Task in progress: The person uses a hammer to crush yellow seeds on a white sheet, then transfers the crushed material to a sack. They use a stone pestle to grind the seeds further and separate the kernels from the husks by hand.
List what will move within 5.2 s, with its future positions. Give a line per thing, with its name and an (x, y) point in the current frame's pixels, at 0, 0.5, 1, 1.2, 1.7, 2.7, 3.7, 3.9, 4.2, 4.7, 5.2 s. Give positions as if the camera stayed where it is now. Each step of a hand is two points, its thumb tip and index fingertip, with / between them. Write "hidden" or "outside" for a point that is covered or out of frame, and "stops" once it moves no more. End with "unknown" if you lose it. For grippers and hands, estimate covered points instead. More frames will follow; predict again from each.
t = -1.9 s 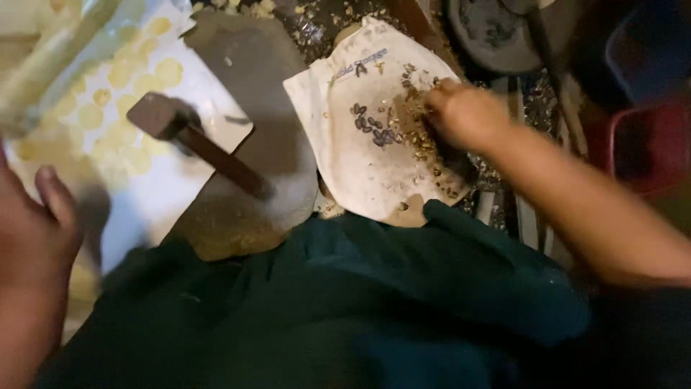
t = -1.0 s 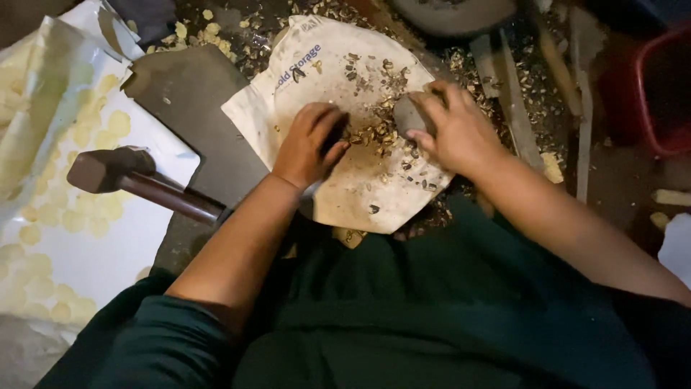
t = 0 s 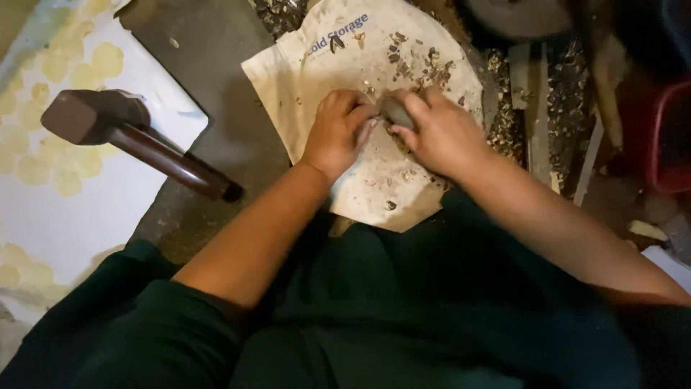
round grey stone: (399, 112) (399, 118) (408, 112) (397, 119) (385, 118) (419, 111) (402, 113) (395, 100) (397, 95) (412, 111) (402, 97)
left hand: (375, 123)/(375, 116) (375, 125)/(373, 105) (365, 119)/(368, 108) (363, 118)/(363, 112) (360, 123)/(363, 107) (384, 118)/(378, 106) (379, 117)/(371, 109) (373, 124)/(363, 98) (358, 122)/(362, 104) (383, 116)/(381, 107) (364, 119)/(369, 104)
right hand: (400, 129)/(405, 92) (397, 136)/(399, 99) (405, 122)/(415, 96) (397, 144)/(405, 111) (386, 137)/(386, 99) (417, 132)/(420, 102) (404, 137)/(404, 103) (394, 124)/(398, 84) (391, 117)/(400, 84) (411, 133)/(413, 100) (399, 117)/(401, 82)

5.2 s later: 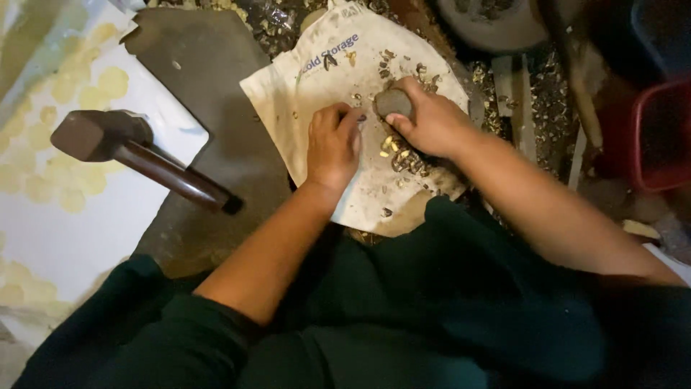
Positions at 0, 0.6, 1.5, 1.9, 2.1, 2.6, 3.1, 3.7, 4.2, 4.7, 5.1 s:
round grey stone: (394, 106) (377, 122) (395, 109) (396, 107) (379, 117) (405, 125) (373, 126) (385, 124) (383, 104) (389, 114) (389, 110)
handful of dark unshelled seeds: (361, 118) (362, 121) (363, 126) (358, 125) (355, 125) (348, 124) (347, 129) (362, 118) stops
left hand: (359, 128)/(363, 114) (356, 130)/(356, 112) (371, 132)/(361, 116) (355, 127)/(360, 116) (356, 127)/(356, 116) (356, 128)/(351, 119) (346, 135)/(351, 120) (366, 124)/(361, 119) (340, 135)/(344, 127) (365, 128)/(360, 119) (335, 123)/(342, 114)
right hand: (392, 125)/(393, 92) (382, 139)/(382, 102) (393, 132)/(399, 99) (388, 125)/(400, 96) (383, 135)/(391, 107) (405, 143)/(413, 114) (376, 143)/(382, 113) (385, 146)/(397, 113) (380, 129)/(383, 97) (387, 135)/(392, 103) (379, 124)/(391, 96)

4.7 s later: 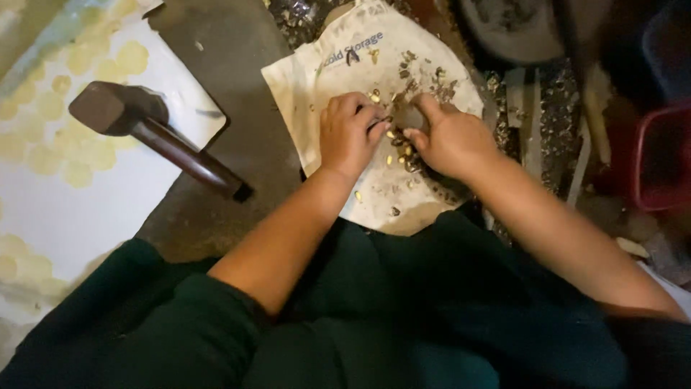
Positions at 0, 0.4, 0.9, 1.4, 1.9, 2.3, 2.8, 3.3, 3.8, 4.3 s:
round grey stone: (410, 118) (410, 114) (410, 116) (402, 113) (461, 102) (458, 108) (419, 107) (439, 104) (446, 107) (453, 109)
handful of dark unshelled seeds: (378, 121) (380, 120) (383, 120) (386, 127) (390, 134) (404, 114) (392, 118) hidden hidden hidden
left hand: (384, 130)/(380, 120) (356, 122)/(364, 114) (381, 123)/(382, 113) (372, 132)/(374, 118) (399, 153)/(408, 144) (408, 124)/(402, 109) (399, 119)/(394, 109) (399, 140)/(403, 133) (392, 146)/(399, 138) (360, 139)/(371, 127)
right hand: (409, 138)/(417, 107) (402, 126)/(415, 100) (405, 135)/(419, 107) (394, 128)/(410, 103) (454, 108)/(469, 90) (450, 119)/(464, 96) (417, 118)/(429, 94) (431, 133)/(435, 78) (415, 102)/(412, 90) (405, 117)/(391, 108)

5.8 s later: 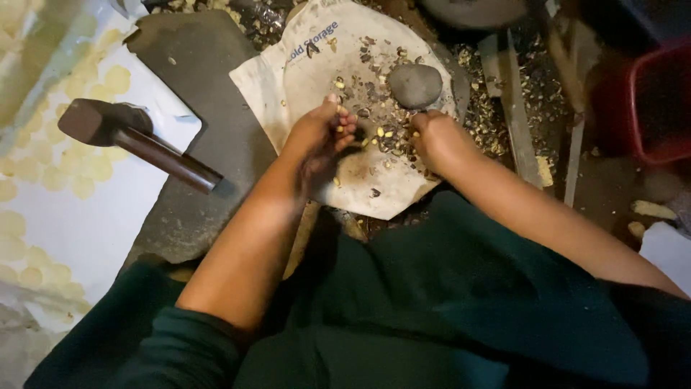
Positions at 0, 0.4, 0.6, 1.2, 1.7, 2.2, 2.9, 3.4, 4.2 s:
round grey stone: (415, 85) (415, 85) (415, 85) (407, 77) (351, 95) (414, 98) stops
left hand: (339, 100)/(350, 113) (356, 111)/(360, 116) (344, 106)/(345, 103) (329, 89)/(332, 82) (322, 92)/(323, 94) (361, 149)/(366, 143) (346, 123)/(346, 122) (339, 123)/(336, 119) (368, 125)/(371, 116)
right hand: (415, 143)/(414, 132) (403, 141)/(399, 134) (381, 141)/(373, 127) (397, 82)/(403, 56) (351, 111)/(347, 82) (392, 143)/(392, 139) (395, 139)/(396, 142) (380, 151)/(376, 144) (380, 101)/(375, 93)

